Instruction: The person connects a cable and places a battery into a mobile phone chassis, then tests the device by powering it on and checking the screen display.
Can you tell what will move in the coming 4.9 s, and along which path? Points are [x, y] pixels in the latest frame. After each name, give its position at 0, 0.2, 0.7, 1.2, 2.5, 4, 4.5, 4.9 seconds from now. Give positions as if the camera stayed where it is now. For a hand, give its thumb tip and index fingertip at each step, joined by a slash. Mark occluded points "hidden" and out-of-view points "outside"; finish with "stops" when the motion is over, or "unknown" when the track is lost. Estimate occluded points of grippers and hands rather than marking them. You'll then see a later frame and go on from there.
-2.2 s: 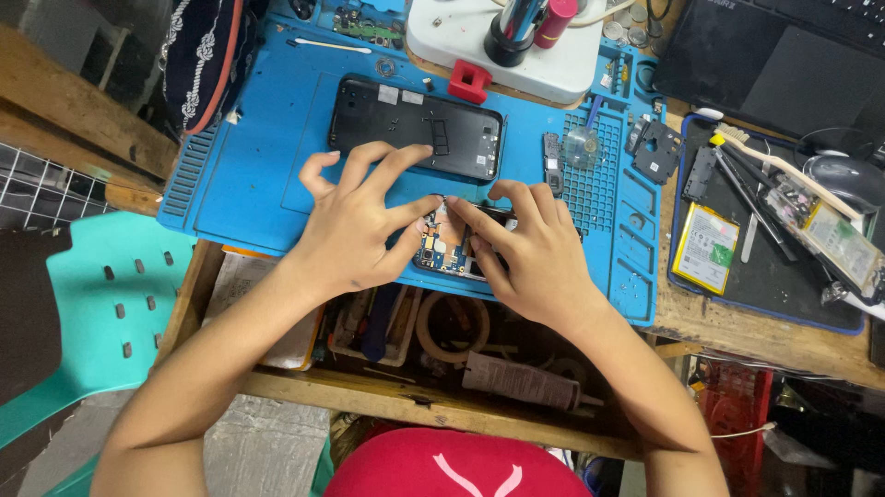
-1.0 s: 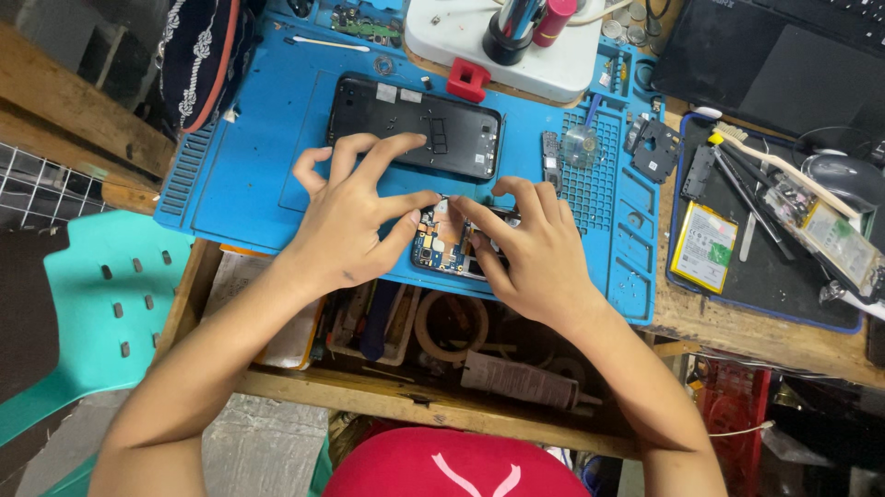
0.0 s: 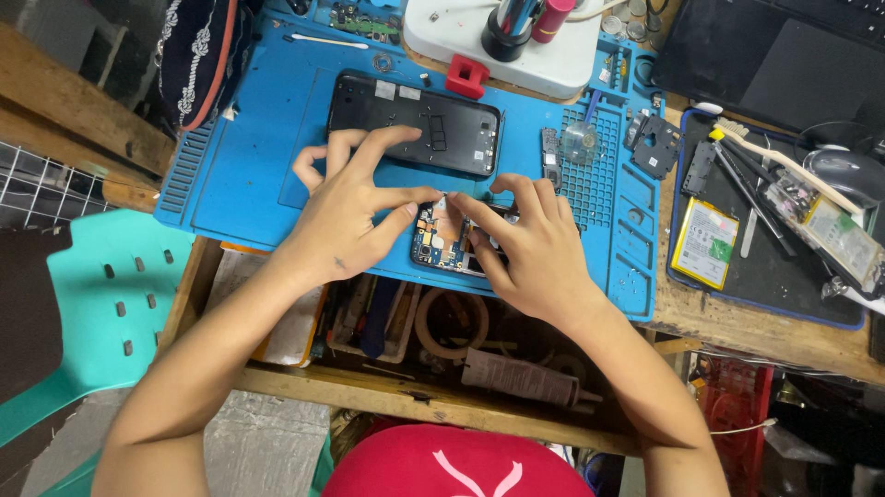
left hand: [414, 213]/[435, 205] [413, 216]/[433, 204] [419, 221]/[427, 199] [424, 214]/[421, 190] [419, 216]/[429, 191] [413, 218]/[420, 197] stops
right hand: [479, 236]/[457, 194] [478, 235]/[455, 194] [480, 237]/[457, 196] [479, 237]/[456, 195] [478, 241]/[456, 198] [466, 202]/[454, 189] [460, 203]/[448, 190] [459, 203]/[447, 190]

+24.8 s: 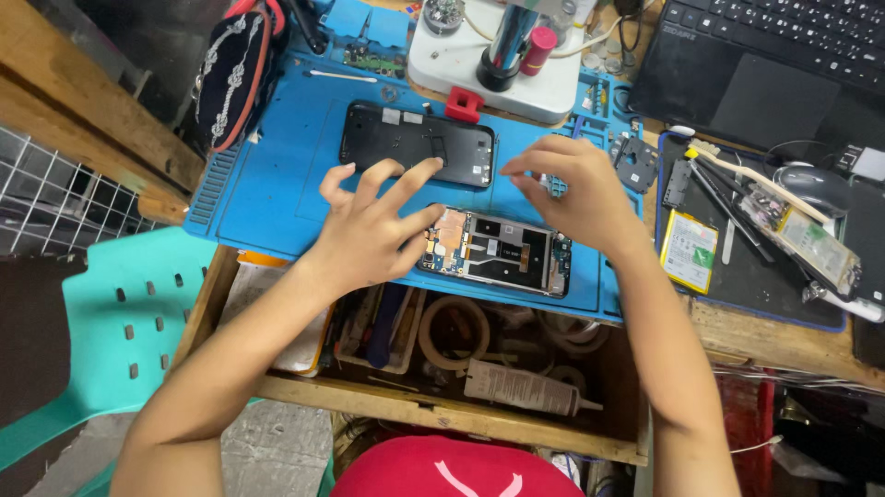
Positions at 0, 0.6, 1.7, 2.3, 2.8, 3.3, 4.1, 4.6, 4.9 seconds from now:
left hand: [426, 229]/[435, 214] [446, 237]/[457, 202] [452, 240]/[476, 216] [453, 241]/[468, 215] [463, 246]/[481, 222] [481, 247]/[505, 223] [514, 244]/[542, 229] stops
right hand: [516, 183]/[508, 173] [549, 251]/[543, 220] [526, 255]/[519, 216] [527, 253]/[516, 219] [539, 247]/[525, 226] [590, 251]/[567, 226] [588, 269]/[567, 237] [578, 280]/[560, 247] [581, 272]/[561, 245]

